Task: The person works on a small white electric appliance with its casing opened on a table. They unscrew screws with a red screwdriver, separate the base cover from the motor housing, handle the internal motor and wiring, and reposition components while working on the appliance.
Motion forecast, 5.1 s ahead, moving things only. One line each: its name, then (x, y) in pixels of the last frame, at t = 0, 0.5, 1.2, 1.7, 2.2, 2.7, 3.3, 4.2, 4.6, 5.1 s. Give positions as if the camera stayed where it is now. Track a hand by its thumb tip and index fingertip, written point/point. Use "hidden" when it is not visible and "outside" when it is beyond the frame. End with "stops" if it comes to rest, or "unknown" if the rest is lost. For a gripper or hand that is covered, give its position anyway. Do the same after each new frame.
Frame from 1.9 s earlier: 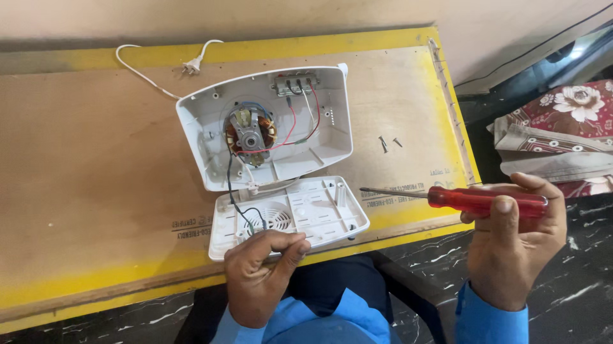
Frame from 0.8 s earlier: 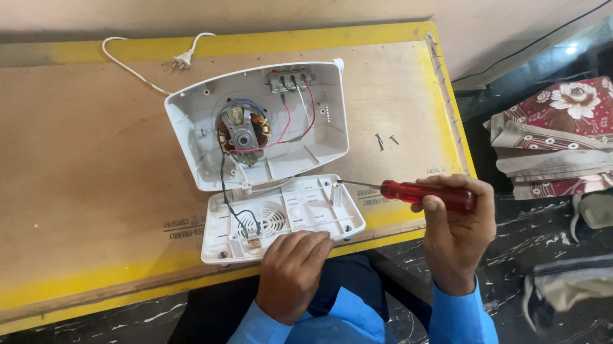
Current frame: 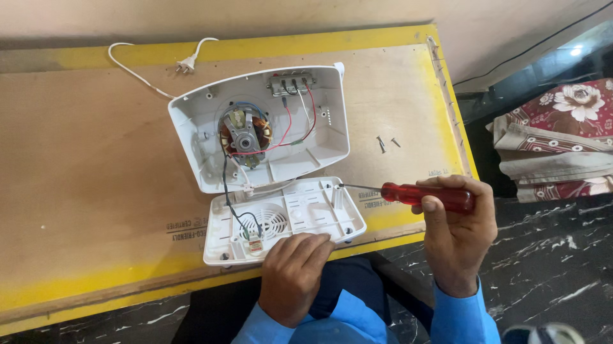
red screwdriver: (410, 194) (408, 197) (405, 175) (355, 164) (385, 189) (366, 216) (369, 177) (381, 201) (367, 203) (389, 203)
left hand: (321, 255)/(330, 242) (325, 255)/(330, 243) (196, 184)/(172, 160) (196, 163)/(188, 138) (195, 194)/(187, 181) (190, 205)/(199, 193) (193, 184)/(185, 168) (192, 205)/(200, 194) (205, 217)/(210, 203) (188, 207)/(183, 195)
right hand: (428, 197)/(446, 180) (426, 198)/(444, 180) (381, 166)/(388, 157) (338, 162)/(346, 148) (374, 190)/(370, 168) (357, 226)/(352, 192) (349, 175)/(354, 158) (369, 206)/(361, 182) (351, 214)/(345, 187) (374, 204)/(368, 185)

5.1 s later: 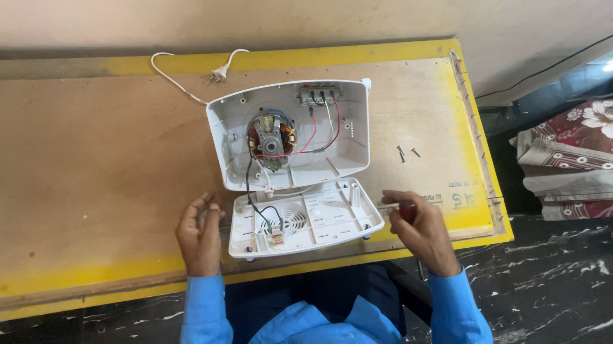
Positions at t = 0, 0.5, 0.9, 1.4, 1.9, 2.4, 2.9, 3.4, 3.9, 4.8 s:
red screwdriver: (407, 210) (466, 204) (429, 170) (397, 164) (394, 162) (391, 159) (390, 139) (380, 134) (379, 134) (391, 117)
left hand: (214, 205)/(210, 194) (221, 152)/(206, 132) (225, 146)/(216, 124) stops
right hand: (392, 211)/(386, 192) (509, 180)/(473, 184) (439, 181)/(440, 156) (393, 173)/(402, 151) (391, 172)/(399, 151) (389, 167)/(396, 149) (387, 148)/(406, 130) (383, 147)/(396, 120) (391, 148)/(394, 130) (398, 135)/(412, 115)

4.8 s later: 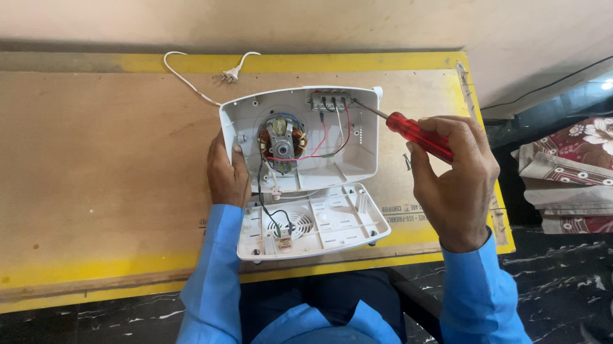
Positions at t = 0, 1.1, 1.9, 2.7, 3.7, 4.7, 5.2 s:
red screwdriver: (405, 128) (396, 125) (433, 169) (386, 187) (398, 195) stops
right hand: (411, 145)/(425, 127) (399, 137)/(411, 121) (435, 186)/(452, 182) (386, 198)/(398, 194) (362, 117)/(355, 100) (342, 103)/(348, 101) (342, 104)/(346, 102)

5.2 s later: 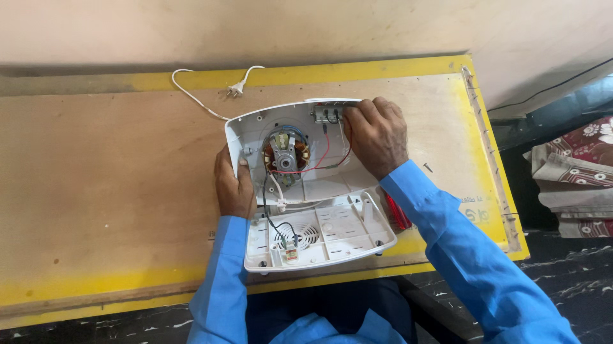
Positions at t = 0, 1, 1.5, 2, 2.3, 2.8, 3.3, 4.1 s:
dark red wire: (349, 150) (350, 152) (347, 172) (345, 182) (344, 184) (337, 184) stops
right hand: (345, 116)/(349, 114) (347, 119)/(352, 125) (351, 137)/(353, 137) (354, 171)/(352, 163) (353, 174)/(363, 150) (342, 191)/(342, 175) (346, 190)/(345, 172) (349, 185)/(343, 181)

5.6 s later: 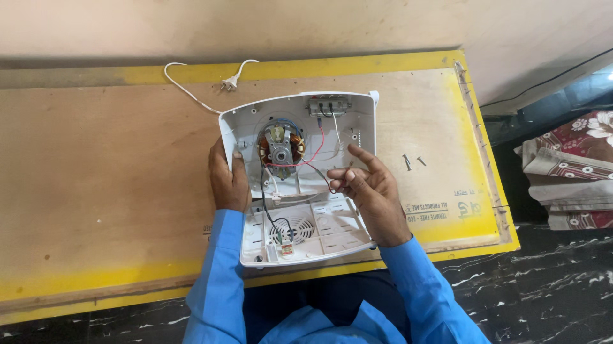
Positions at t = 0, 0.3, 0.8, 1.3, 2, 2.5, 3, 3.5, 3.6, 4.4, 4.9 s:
dark red wire: (332, 190) (333, 191) (334, 192) (337, 187) (344, 184) (348, 178) (339, 154) (334, 150) stops
right hand: (350, 172)/(349, 148) (353, 170)/(360, 144) (351, 171)/(352, 157) (362, 165)/(366, 152) (374, 163)/(377, 154) (361, 156)/(365, 145) (352, 116)/(352, 110) (342, 109)/(342, 105) stops

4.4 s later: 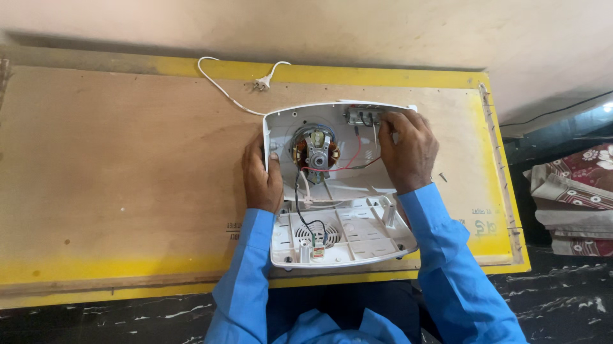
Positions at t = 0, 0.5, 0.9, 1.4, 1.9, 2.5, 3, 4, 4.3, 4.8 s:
right hand: (385, 123)/(385, 118) (383, 124)/(383, 118) (384, 124)/(382, 119) (383, 124)/(381, 120) (378, 126)/(377, 120) (382, 124)/(387, 123) (388, 134)/(384, 127) (384, 129)/(386, 127) (383, 139)/(390, 135) (385, 128)/(391, 133)

